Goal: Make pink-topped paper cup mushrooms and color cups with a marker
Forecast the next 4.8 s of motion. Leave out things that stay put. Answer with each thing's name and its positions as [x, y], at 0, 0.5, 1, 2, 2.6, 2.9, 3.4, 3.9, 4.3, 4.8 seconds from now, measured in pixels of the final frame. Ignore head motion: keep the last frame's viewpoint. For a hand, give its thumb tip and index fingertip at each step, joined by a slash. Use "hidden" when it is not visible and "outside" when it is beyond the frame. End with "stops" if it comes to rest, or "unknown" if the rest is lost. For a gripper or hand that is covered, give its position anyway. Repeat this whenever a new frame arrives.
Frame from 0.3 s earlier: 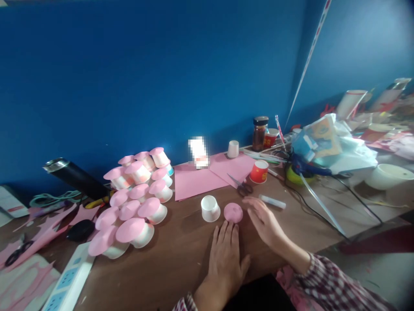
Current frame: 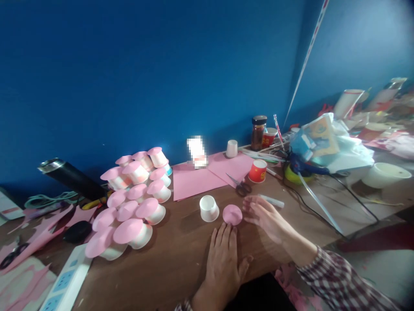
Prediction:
pink paper mushroom cap: [232, 214] [232, 214] [232, 216] [232, 217] [232, 220] [235, 215] [247, 224] [248, 223] [247, 221] [244, 228]
left hand: [247, 257]/[237, 229] [244, 256]/[237, 229] [246, 255]/[237, 229] [248, 255]/[238, 230] [248, 255]/[237, 230] [247, 256]/[238, 231] [247, 255]/[238, 232] [248, 255]/[238, 232] [237, 241]/[240, 225] [238, 234]/[244, 232]
right hand: [251, 202]/[247, 200] [248, 203]/[243, 202] [230, 196]/[229, 199] [230, 206]/[228, 210] [233, 203]/[226, 205] [229, 204]/[227, 208] [245, 215]/[240, 210] [258, 221]/[245, 216] [252, 218]/[248, 220] [263, 206]/[256, 202]

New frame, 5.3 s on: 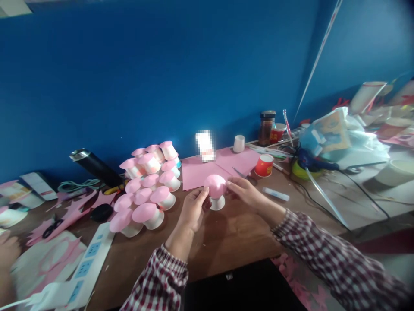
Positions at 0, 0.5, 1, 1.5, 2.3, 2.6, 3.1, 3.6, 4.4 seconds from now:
pink paper mushroom cap: [215, 185] [214, 188] [214, 200] [213, 189] stops
right hand: [225, 183]/[224, 187] [219, 185]/[220, 187] [217, 189]/[215, 191] [216, 182]/[217, 184] unknown

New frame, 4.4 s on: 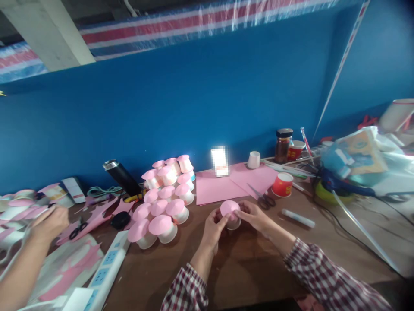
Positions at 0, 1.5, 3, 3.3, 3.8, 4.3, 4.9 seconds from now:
short white paper cup: [233, 222] [233, 222] [231, 225] [230, 224] [223, 192] [183, 174] [180, 176]
pink paper mushroom cap: [230, 209] [229, 210] [230, 210] [230, 211] [225, 181] [182, 165] [179, 167]
left hand: [229, 213]/[226, 209] [229, 213]/[225, 209] [227, 215]/[223, 209] [223, 214]/[217, 204] [229, 216]/[232, 220] [231, 219]/[232, 222] [230, 223]/[232, 222]
right hand: [234, 210]/[234, 207] [235, 209]/[234, 209] [233, 225]/[233, 208] [234, 225]/[233, 207] [227, 195]/[230, 182] [185, 177]/[190, 168] [182, 177]/[186, 169]

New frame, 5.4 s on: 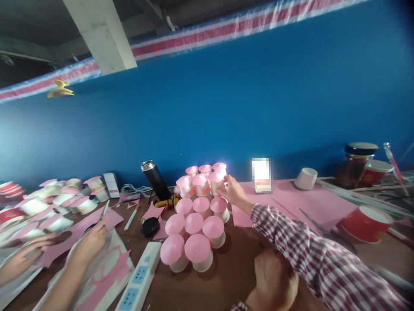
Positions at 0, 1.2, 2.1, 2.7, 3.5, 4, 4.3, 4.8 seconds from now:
white glue stick: outside outside outside outside [409, 266] hidden hidden hidden
left hand: [288, 267]/[290, 264] [289, 263]/[290, 258] [289, 257]/[291, 254] [318, 261]/[318, 257] [321, 264]/[320, 261] [318, 263]/[320, 262] [316, 262]/[319, 263] [316, 261]/[320, 263]
right hand: [218, 189]/[223, 178] [268, 229]/[266, 216] [332, 284]/[320, 269] outside/[361, 296] outside [381, 236]/[371, 221] [310, 177]/[320, 166] [301, 171]/[314, 164]

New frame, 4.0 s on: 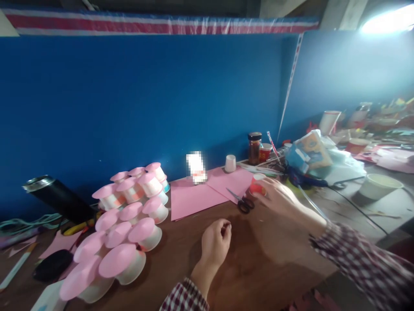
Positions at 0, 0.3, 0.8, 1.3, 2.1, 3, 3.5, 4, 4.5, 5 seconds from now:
stack of white paper cups: [230, 163] [229, 164] [227, 162] [213, 208] [201, 199] [213, 180] [227, 163] stops
white paper cup: hidden hidden hidden [219, 200] [225, 225] [225, 225] [226, 223] [221, 217] [209, 219] [208, 222]
left hand: [228, 225]/[231, 224] [227, 225]/[231, 225] [227, 224]/[231, 224] [209, 212]/[213, 214] [196, 210]/[196, 212] [204, 210]/[205, 204] [235, 241]/[221, 211] [227, 230]/[217, 210] [213, 227]/[202, 207] [212, 231]/[202, 211]
right hand: [256, 192]/[253, 183] [226, 162]/[232, 153] [222, 159]/[231, 152] [218, 201]/[220, 189] [222, 218]/[221, 191] [212, 189]/[214, 176] [224, 168]/[231, 163] unknown

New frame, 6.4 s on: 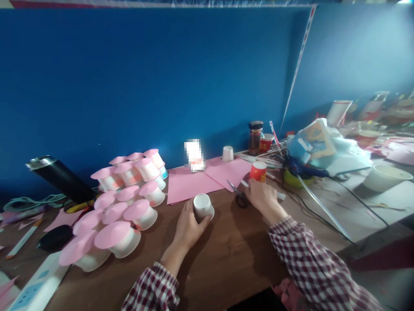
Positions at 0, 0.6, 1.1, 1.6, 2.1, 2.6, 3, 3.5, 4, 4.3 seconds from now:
white paper cup: [203, 206] [201, 205] [203, 207] [191, 203] [184, 202] [200, 208] [201, 211] [201, 216] stops
white marker with pink cap: [245, 184] [245, 184] [245, 184] [245, 184] [245, 184] [246, 186] [252, 188] [222, 235] [256, 263] [268, 306]
left hand: [208, 214]/[198, 198] [206, 213]/[195, 195] [208, 216]/[197, 196] [183, 200]/[193, 198] [174, 198]/[190, 197] [202, 210]/[198, 198] [206, 220]/[192, 197] [211, 244]/[209, 232] [249, 292]/outside outside
right hand: [249, 187]/[251, 187] [250, 190]/[253, 189] [235, 188]/[234, 185] [222, 203]/[219, 200] [244, 181]/[243, 180] [252, 190]/[252, 190] [264, 188]/[262, 187] [237, 229]/[234, 227] [247, 231]/[248, 237] [259, 240]/[261, 254]

